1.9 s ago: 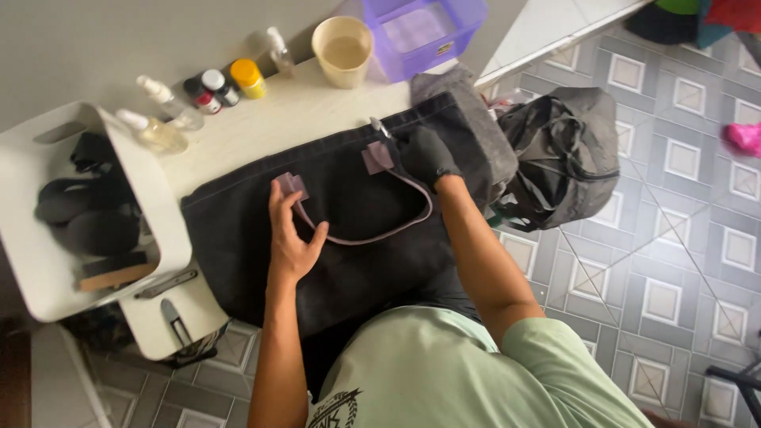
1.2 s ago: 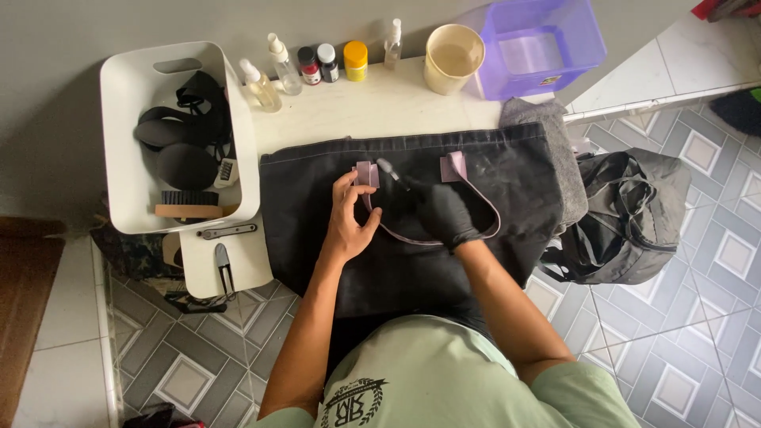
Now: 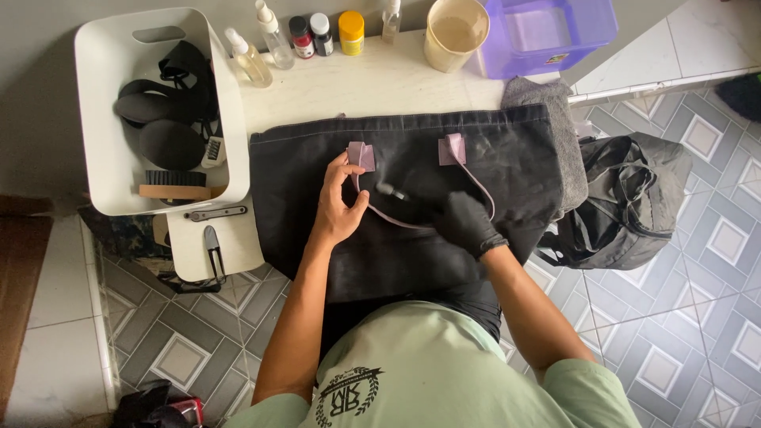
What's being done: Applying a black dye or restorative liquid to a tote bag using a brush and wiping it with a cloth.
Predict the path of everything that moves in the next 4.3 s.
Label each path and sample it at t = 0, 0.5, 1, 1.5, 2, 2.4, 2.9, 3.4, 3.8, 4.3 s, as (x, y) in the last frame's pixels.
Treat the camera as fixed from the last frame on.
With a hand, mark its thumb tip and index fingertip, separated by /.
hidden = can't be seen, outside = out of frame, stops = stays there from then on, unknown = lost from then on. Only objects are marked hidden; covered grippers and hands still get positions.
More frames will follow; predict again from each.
small toothbrush-style brush: (410, 200) (400, 180) (443, 176) (417, 195) (476, 37) (461, 38) (440, 146) (428, 140) (414, 136) (406, 130)
right hand: (435, 214)/(436, 211) (418, 202)/(413, 196) (456, 197)/(450, 191) (431, 205)/(419, 196) (484, 45)/(480, 32) (467, 43)/(462, 37) (446, 171)/(445, 149) (433, 162)/(431, 151) (419, 167)/(413, 133) (420, 162)/(414, 132)

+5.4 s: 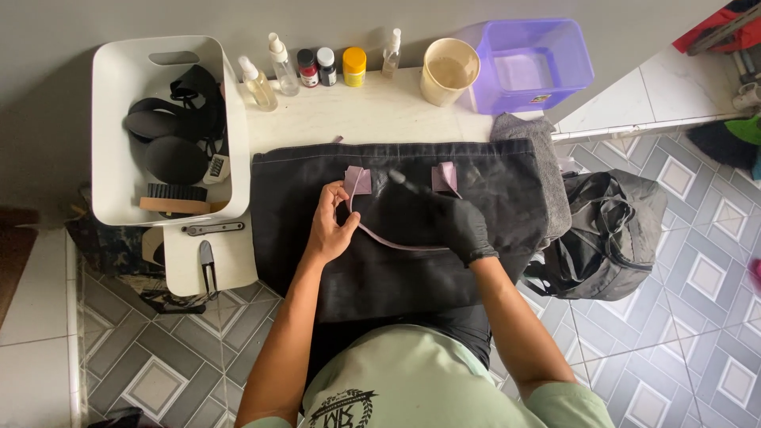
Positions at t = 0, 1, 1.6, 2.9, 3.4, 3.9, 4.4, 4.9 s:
small toothbrush-style brush: (416, 189) (411, 220) (440, 182) (480, 154) (450, 159) (379, 159) (460, 86) (460, 86)
left hand: (357, 215)/(346, 201) (348, 213)/(336, 192) (356, 215)/(354, 192) (335, 214)/(338, 184) (336, 216)/(338, 185) (342, 218)/(349, 189) stops
right hand: (431, 213)/(428, 206) (420, 227)/(428, 226) (448, 208)/(444, 204) (500, 152)/(492, 150) (469, 156)/(462, 152) (400, 156)/(387, 151) (490, 88)/(492, 54) (562, 209)/(552, 218)

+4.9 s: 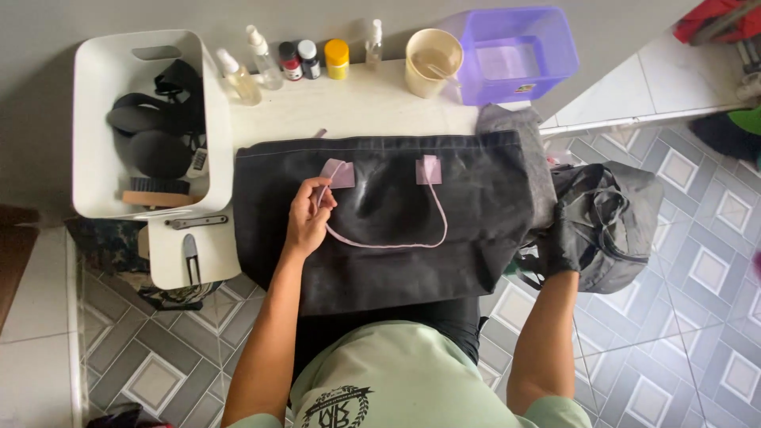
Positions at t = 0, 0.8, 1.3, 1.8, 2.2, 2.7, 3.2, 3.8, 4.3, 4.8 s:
grey cloth: (534, 160) (538, 170) (616, 245) (392, 194) (396, 193) (442, 202) (513, 202) (440, 165) (483, 191) (528, 228)
right hand: (549, 202)/(541, 211) (504, 216)/(489, 210) (469, 237)/(460, 226) (371, 201)/(373, 187) (354, 205)/(361, 187) (434, 228)/(436, 220) (467, 197)/(483, 170) (363, 174)/(363, 169) (473, 157)/(480, 156) (495, 223)/(501, 196)

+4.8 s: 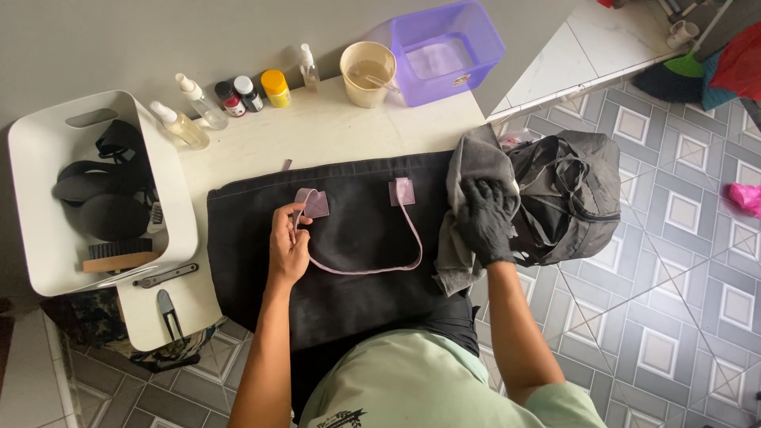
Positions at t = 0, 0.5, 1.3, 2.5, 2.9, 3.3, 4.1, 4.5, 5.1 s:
black tote bag with pink handles: (351, 247) (351, 247) (351, 247) (345, 246) (339, 247) (342, 246) (353, 273) (299, 290) (265, 229)
grey cloth: (476, 202) (480, 185) (501, 210) (455, 163) (453, 165) (457, 166) (470, 150) stops
left hand: (302, 234)/(302, 206) (297, 233)/(302, 208) (300, 231)/(301, 209) (266, 308)/(239, 298) (264, 328)/(218, 333) (266, 319)/(228, 319) (280, 368)/(279, 365) (196, 416)/(196, 403) (127, 152)/(102, 158)
right hand: (463, 208)/(464, 181) (436, 175)/(450, 149) (454, 211)/(474, 185) (461, 181)/(470, 155) (437, 199)/(447, 169) (420, 204)/(425, 184) (476, 134)/(468, 128) (448, 123)/(442, 121) (433, 130)/(434, 120)

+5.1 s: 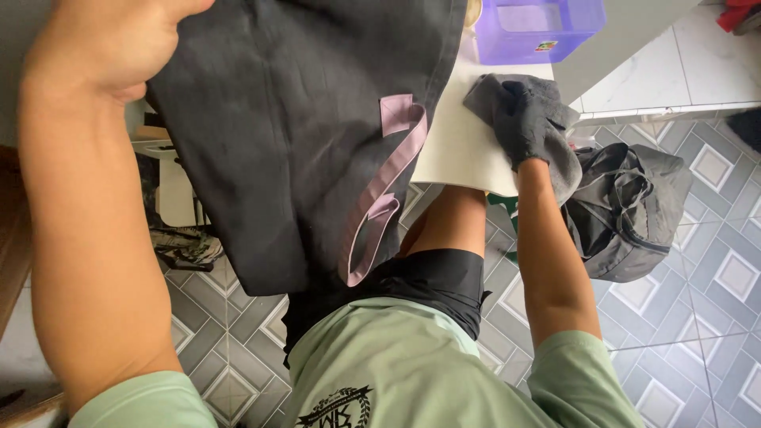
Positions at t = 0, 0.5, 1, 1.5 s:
black tote bag with pink handles: (309, 131) (349, 110) (400, 213) (373, 146)
left hand: (203, 3)/outside (232, 14)/(174, 38) (250, 203)/(263, 193) (237, 124)/(259, 147)
right hand: (498, 96)/(502, 87) (483, 135)/(510, 101) (464, 173)/(473, 149) (451, 150)/(446, 150)

